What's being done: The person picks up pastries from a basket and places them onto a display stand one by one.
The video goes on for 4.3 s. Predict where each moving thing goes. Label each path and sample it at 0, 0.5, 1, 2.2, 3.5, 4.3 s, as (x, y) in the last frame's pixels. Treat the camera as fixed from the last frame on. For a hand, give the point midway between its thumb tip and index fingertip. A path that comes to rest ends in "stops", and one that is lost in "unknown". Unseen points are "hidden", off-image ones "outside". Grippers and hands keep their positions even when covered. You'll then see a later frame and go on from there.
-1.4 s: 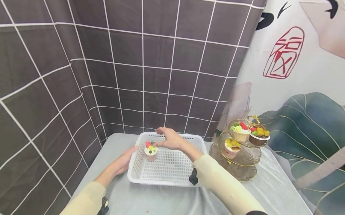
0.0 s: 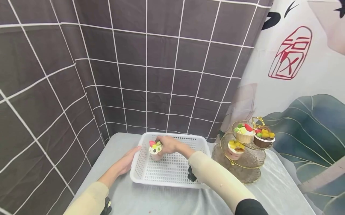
pink cupcake with white cream, strawberry and blueberry: (156, 150) (166, 150) (200, 146) (241, 164) (253, 156) (252, 155)
right hand: (158, 150) (170, 149) (203, 147) (247, 164) (259, 155) (259, 154)

